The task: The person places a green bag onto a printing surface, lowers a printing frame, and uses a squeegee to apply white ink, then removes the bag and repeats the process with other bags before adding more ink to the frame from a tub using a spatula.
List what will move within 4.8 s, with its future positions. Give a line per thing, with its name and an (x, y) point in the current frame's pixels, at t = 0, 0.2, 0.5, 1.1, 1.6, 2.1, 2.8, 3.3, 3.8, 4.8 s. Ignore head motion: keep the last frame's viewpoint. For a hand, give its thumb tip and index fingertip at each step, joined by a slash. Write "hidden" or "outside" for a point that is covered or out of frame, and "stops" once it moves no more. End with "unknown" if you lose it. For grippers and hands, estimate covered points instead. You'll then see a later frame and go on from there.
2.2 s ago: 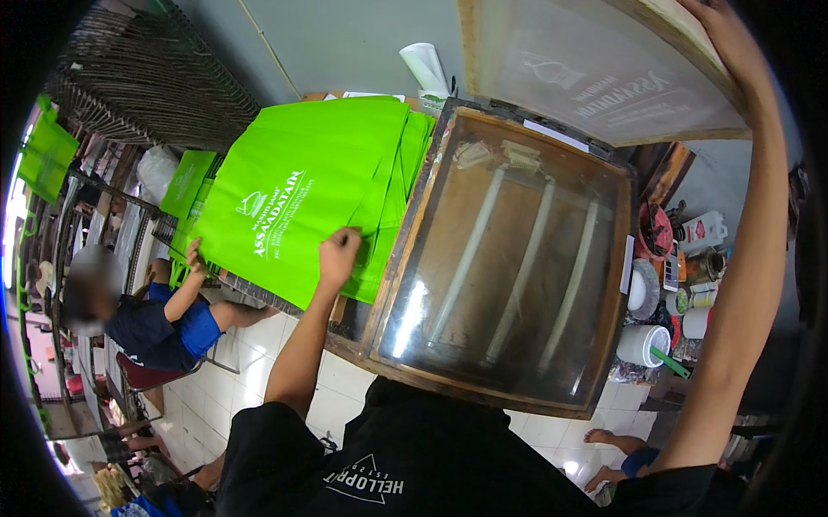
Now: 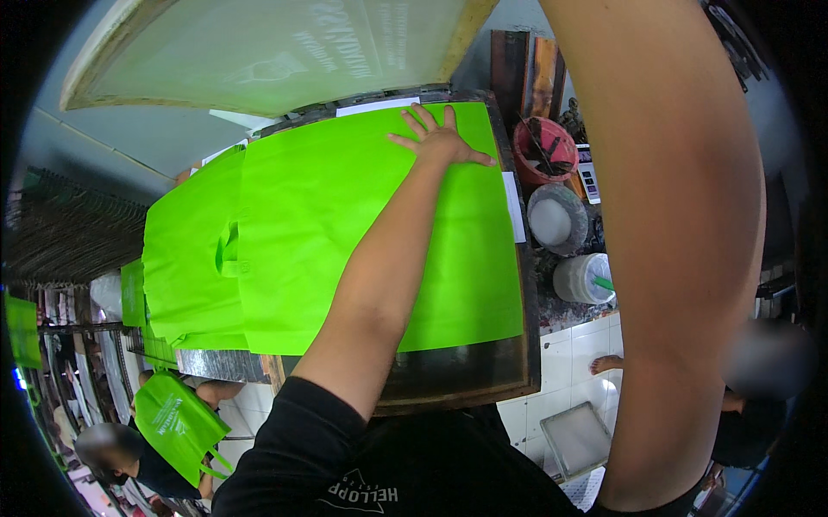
wooden screen printing frame: hidden (273, 55) (313, 178) (376, 222) (376, 218) (378, 219) (377, 223) (365, 226) stops
metal squeegee: hidden hidden (240, 105) (368, 312) (366, 312) (365, 314) (355, 124) (338, 111) (349, 152) (372, 326)
green tote bag: (382, 233) (377, 233) (252, 264) stops
left hand: (490, 165)/(444, 108) (483, 152)/(434, 97) (276, 272)/(307, 229) (349, 355)/(377, 348) (345, 343)/(373, 349) (346, 347)/(374, 364) (322, 367)/(349, 385) (307, 118)/(300, 105) (319, 162)/(311, 151) (330, 351)/(298, 312)

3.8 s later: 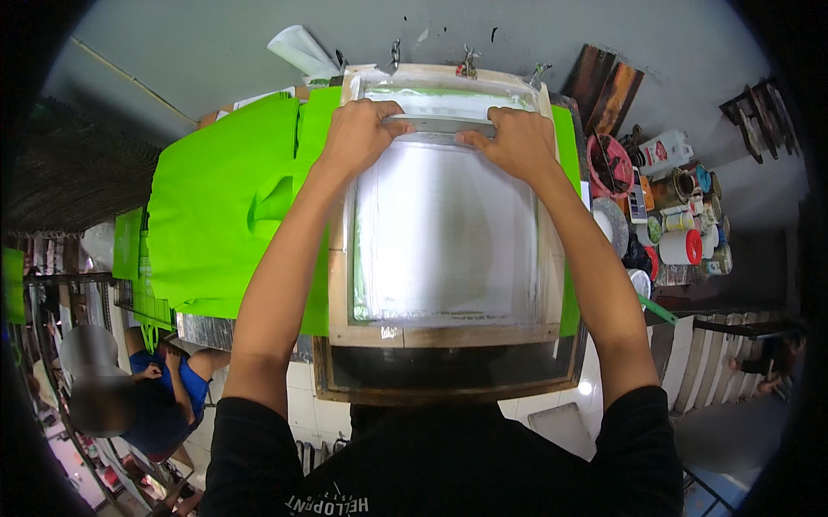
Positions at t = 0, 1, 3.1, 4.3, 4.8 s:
wooden screen printing frame: (442, 213) (442, 213) (506, 3) hidden hidden
metal squeegee: (442, 125) (446, 314) hidden hidden hidden
green tote bag: (213, 209) (213, 209) (216, 222) (434, 222) (432, 214)
left hand: (410, 128)/(397, 114) (391, 337)/(369, 293) (248, 269)/(247, 262) (560, 185)/(527, 113) (562, 176)/(524, 106)
right hand: (461, 140)/(498, 132) (475, 323)/(487, 312) unknown

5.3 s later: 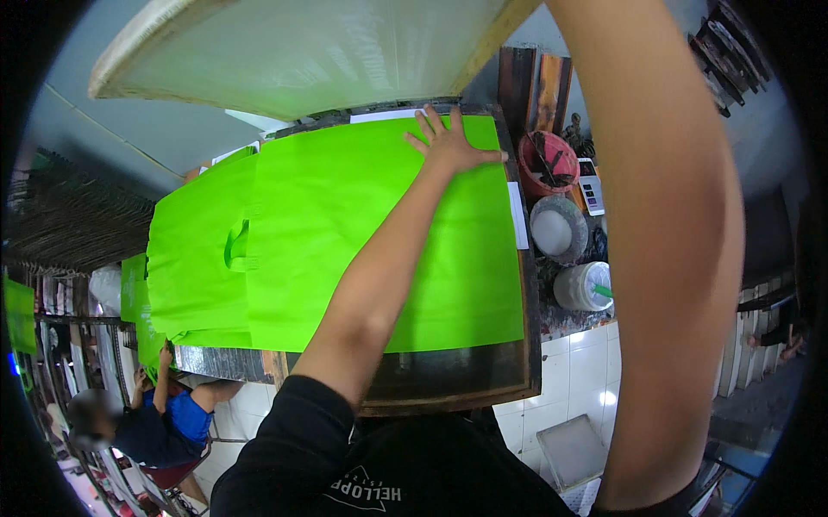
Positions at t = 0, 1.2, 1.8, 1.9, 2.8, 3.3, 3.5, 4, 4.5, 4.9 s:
metal squeegee: hidden (353, 112) (331, 237) (327, 258) (378, 125) (401, 140) (435, 173) (465, 230) (414, 216) (382, 251)
green tote bag: (386, 235) (263, 254) stops
left hand: (501, 161)/(451, 108) (307, 369)/(320, 384) (302, 366)/(317, 381) (301, 365)/(316, 380) (288, 367)/(307, 378) (306, 368)/(318, 378) (316, 375)/(320, 380) (315, 380)/(316, 386) (312, 372)/(316, 378) (311, 363)/(317, 372)

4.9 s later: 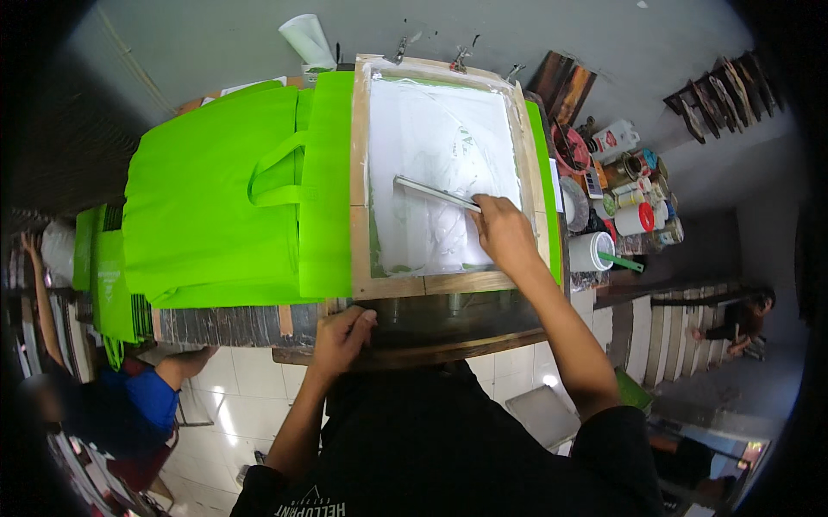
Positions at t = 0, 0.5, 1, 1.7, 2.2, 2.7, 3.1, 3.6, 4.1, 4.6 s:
wooden screen printing frame: (440, 174) (440, 174) (440, 174) (440, 174) (440, 174) (440, 174) (440, 174) (440, 174) (469, 147) (466, 8)
metal squeegee: (453, 199) (453, 258) (453, 212) (442, 70) (436, 70) (438, 118) (444, 198) (448, 266) (512, 180) hidden
green tote bag: (327, 187) (327, 187) (327, 187) (327, 187) (327, 187) (327, 187) (327, 187) (327, 187) (327, 187) (427, 193)
left hand: (369, 313)/(370, 325) (351, 307)/(357, 322) (354, 308)/(359, 323) (351, 251)/(347, 256) (417, 76)/(404, 63) (417, 120)/(400, 108) (423, 202)/(408, 192) (414, 291)/(403, 245) (428, 250)/(275, 169) (298, 220)/(293, 224)
right hand: (479, 219)/(479, 206) (476, 265)/(477, 253) (472, 225)/(469, 213) (465, 77)/(464, 69) (450, 84)/(470, 79) (452, 125)/(478, 123) (462, 206)/(491, 202) (476, 272)/(490, 259) (564, 196)/(581, 177) outside

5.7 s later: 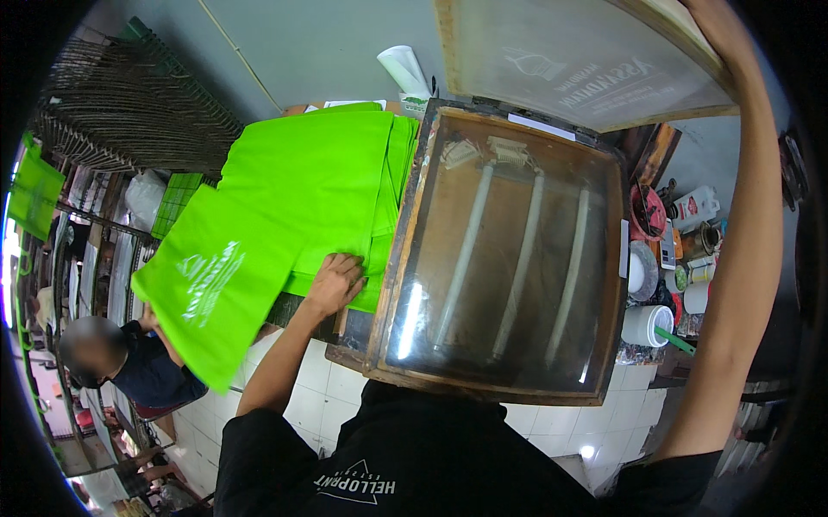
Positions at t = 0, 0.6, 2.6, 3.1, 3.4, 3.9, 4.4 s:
wooden screen printing frame: (585, 62) (569, 54) hidden (516, 174) (520, 219) stops
metal squeegee: hidden hidden hidden (600, 112) (526, 276) (509, 299) (528, 300)
green tote bag: (310, 187) (292, 199) (485, 234) (402, 203) stops
left hand: (363, 285)/(362, 267) (295, 247)/(302, 250) (608, 214)/(585, 151) (515, 227)/(522, 208) (474, 332)/(479, 334) (483, 326)/(490, 306) (478, 296)/(487, 283)

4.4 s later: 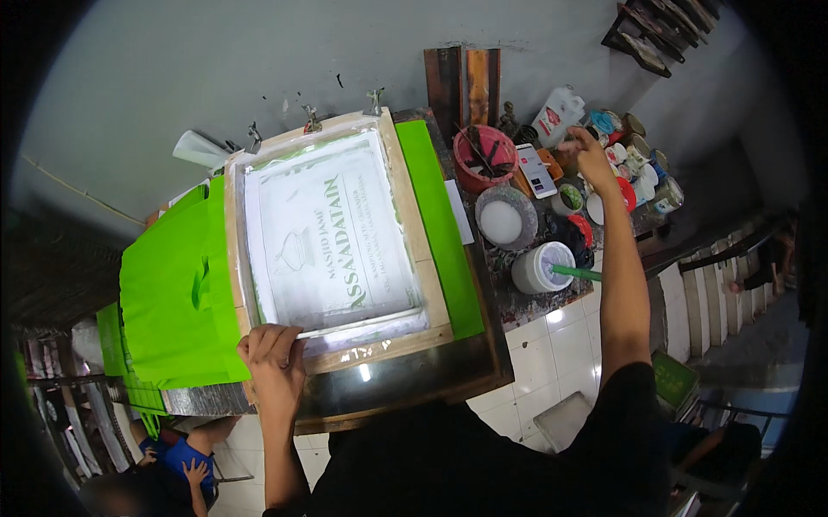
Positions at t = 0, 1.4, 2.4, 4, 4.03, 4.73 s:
metal squeegee: (352, 324) (345, 333) (326, 303) (297, 139) (293, 142) (294, 193)
left hand: (300, 345)/(298, 331) (292, 352)/(291, 333) (289, 376)/(236, 353) (251, 209)/(219, 179) (251, 192)/(224, 163) (269, 202)/(262, 196)
right hand: (573, 148)/(568, 130) (540, 126)/(540, 103) (335, 314)/(344, 296) (308, 145)/(314, 123) (308, 145)/(316, 123) (309, 194)/(345, 177)

